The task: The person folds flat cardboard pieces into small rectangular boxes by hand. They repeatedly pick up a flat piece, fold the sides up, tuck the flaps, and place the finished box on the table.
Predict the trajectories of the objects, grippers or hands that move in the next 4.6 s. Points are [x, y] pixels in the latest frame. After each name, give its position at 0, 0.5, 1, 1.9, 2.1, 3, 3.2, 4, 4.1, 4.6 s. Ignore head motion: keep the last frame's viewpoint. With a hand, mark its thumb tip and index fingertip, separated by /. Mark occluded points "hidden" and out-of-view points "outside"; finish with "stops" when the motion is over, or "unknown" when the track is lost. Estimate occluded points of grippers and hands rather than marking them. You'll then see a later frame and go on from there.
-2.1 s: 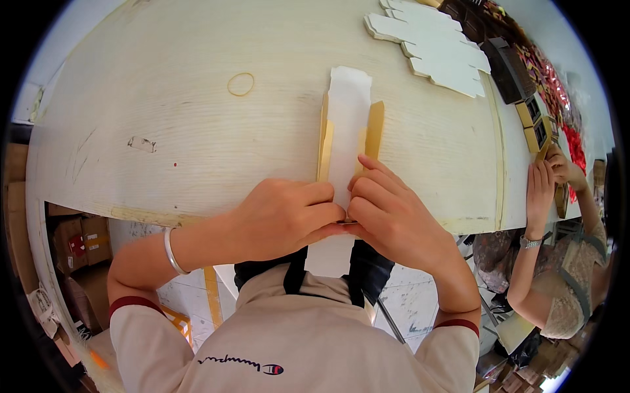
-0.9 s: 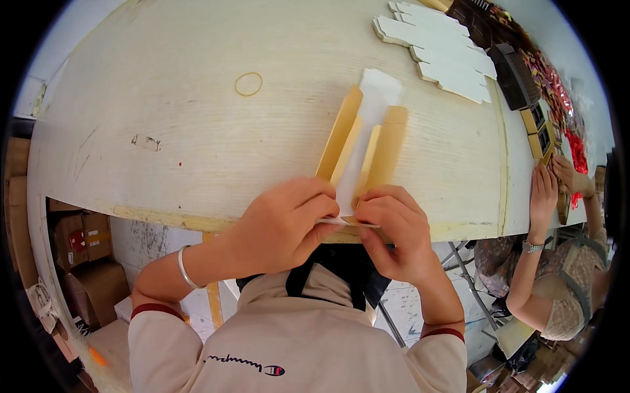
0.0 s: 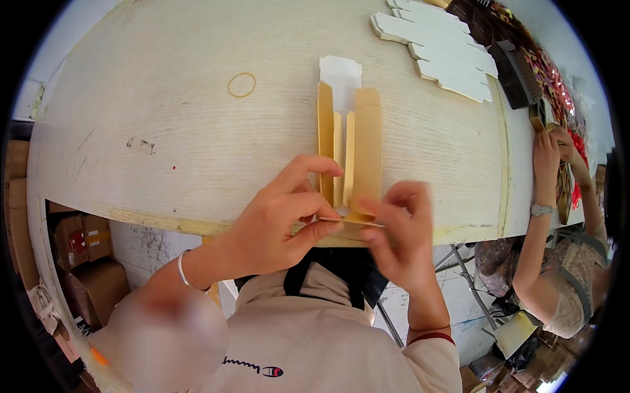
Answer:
gold cardboard box: [345, 152] [351, 138] [346, 140] [319, 165] [315, 168] [293, 199] [299, 199] [277, 183] [269, 174] [246, 146]
left hand: [334, 226]/[324, 223] [334, 204]/[337, 173] [333, 208]/[337, 187] [303, 226]/[303, 215] [299, 233]/[296, 216] [247, 257]/[256, 213] [286, 258]/[289, 236] [252, 246]/[253, 231] [247, 238]/[242, 222] [233, 197]/[234, 191]
right hand: [352, 231]/[358, 205] [346, 218]/[352, 189] [362, 213]/[357, 185] [331, 229]/[328, 218] [337, 233]/[326, 219] [374, 228]/[376, 191] [345, 236]/[353, 221] [320, 241]/[305, 219] [300, 224]/[299, 213] [263, 213]/[267, 186]

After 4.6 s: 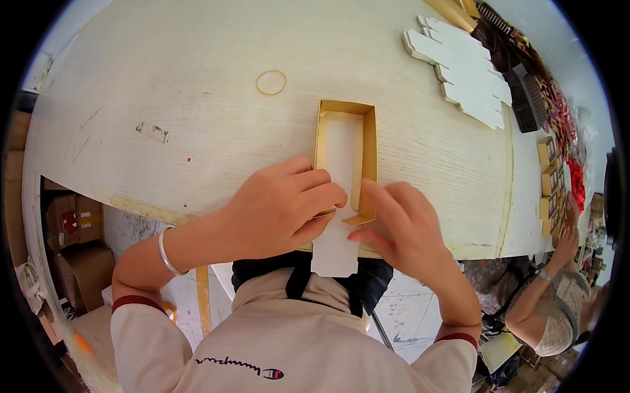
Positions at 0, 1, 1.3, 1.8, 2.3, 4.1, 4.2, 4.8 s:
gold cardboard box: [345, 162] [317, 148] [311, 141] [320, 145] [316, 162] [533, 52] stops
left hand: [321, 214]/[331, 210] [301, 216]/[313, 176] [294, 211]/[305, 183] [294, 208]/[301, 199] [280, 223]/[288, 214] unknown
right hand: [353, 233]/[368, 208] [333, 202]/[343, 193] [323, 192]/[332, 171] [321, 210]/[326, 199] [329, 231]/[335, 220] unknown

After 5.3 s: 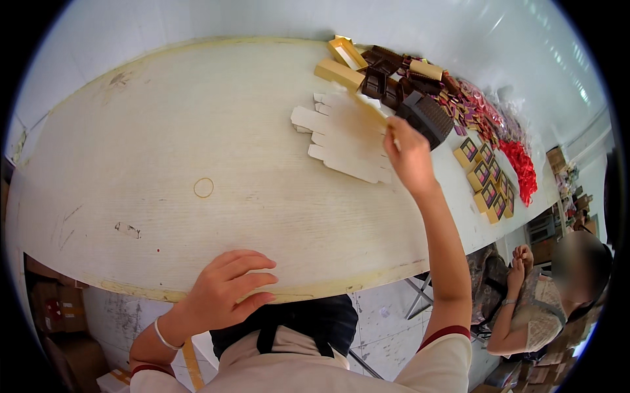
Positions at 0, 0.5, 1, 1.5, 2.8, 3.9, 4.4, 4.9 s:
gold and white cardboard box blank: [366, 108] [226, 271] [212, 298] [219, 282] [244, 277] [202, 263] [205, 270] [207, 263]
left hand: [269, 297]/[270, 283] [227, 317]/[222, 307] [209, 319]/[207, 311] [217, 299]/[213, 297] [237, 288]/[241, 276] [194, 273]/[193, 265] [194, 266]/[195, 264] [197, 277]/[199, 270]
right hand: [384, 132]/[386, 128] [243, 313]/[238, 306] [231, 314]/[228, 306] [235, 301]/[234, 301] [266, 296]/[262, 291] [227, 279]/[216, 271] [226, 277]/[217, 269] [210, 294]/[210, 286]

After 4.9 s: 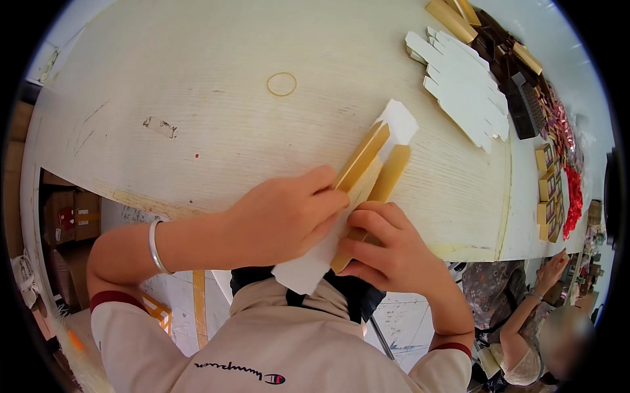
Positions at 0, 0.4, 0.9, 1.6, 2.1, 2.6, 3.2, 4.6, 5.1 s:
gold and white cardboard box blank: [356, 196] [356, 186] [379, 181] [131, 205] hidden outside outside [351, 227] [357, 198]
left hand: [323, 224]/[335, 210] [324, 245]/[335, 228] [360, 236]/[373, 228] [153, 334]/[141, 327] unknown
right hand: [340, 265]/[349, 249] [359, 245]/[371, 237] [381, 242]/[395, 226] unknown

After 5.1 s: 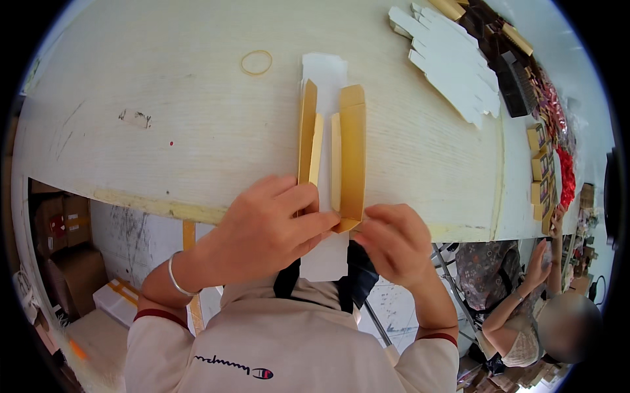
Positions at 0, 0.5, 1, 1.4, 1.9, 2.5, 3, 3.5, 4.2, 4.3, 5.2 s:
gold and white cardboard box blank: [328, 162] [292, 151] [243, 131] [241, 106] [296, 113] [292, 95] [333, 36] [356, 118] [349, 129] [346, 132] [319, 114]
left hand: [319, 233]/[335, 218] [283, 220]/[282, 213] [218, 222]/[227, 196] [222, 177]/[222, 150] [253, 197]/[260, 185] [231, 187]/[262, 140] [184, 66]/[267, 13] [308, 216]/[320, 190] [339, 199]/[355, 183] [342, 200]/[355, 189] [289, 178]/[309, 150]
right hand: [350, 237]/[354, 220] [302, 253]/[302, 236] [254, 223]/[259, 212] [249, 192]/[239, 158] [301, 201]/[297, 184] [333, 210]/[320, 180] [375, 169]/[307, 103] [411, 214]/[396, 191] [358, 199]/[360, 166] [363, 208]/[365, 168] [334, 181]/[338, 159]

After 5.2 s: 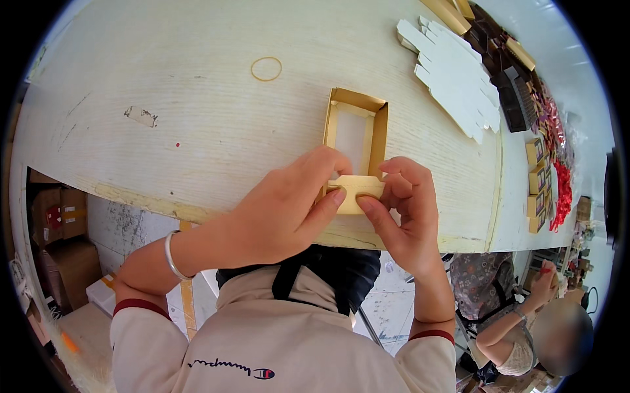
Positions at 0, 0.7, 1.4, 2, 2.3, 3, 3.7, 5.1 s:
gold and white cardboard box blank: [354, 147] [383, 143] [424, 135] [496, 49] [515, 12] hidden [516, 28] [516, 28]
left hand: [327, 198]/[347, 177] [354, 199]/[364, 189] [387, 205]/[405, 187] [507, 107]/[512, 83] outside unknown
right hand: [361, 202]/[367, 185] [374, 205]/[383, 192] [414, 211]/[418, 199] [509, 126]/[506, 75] [524, 19]/[517, 8] unknown

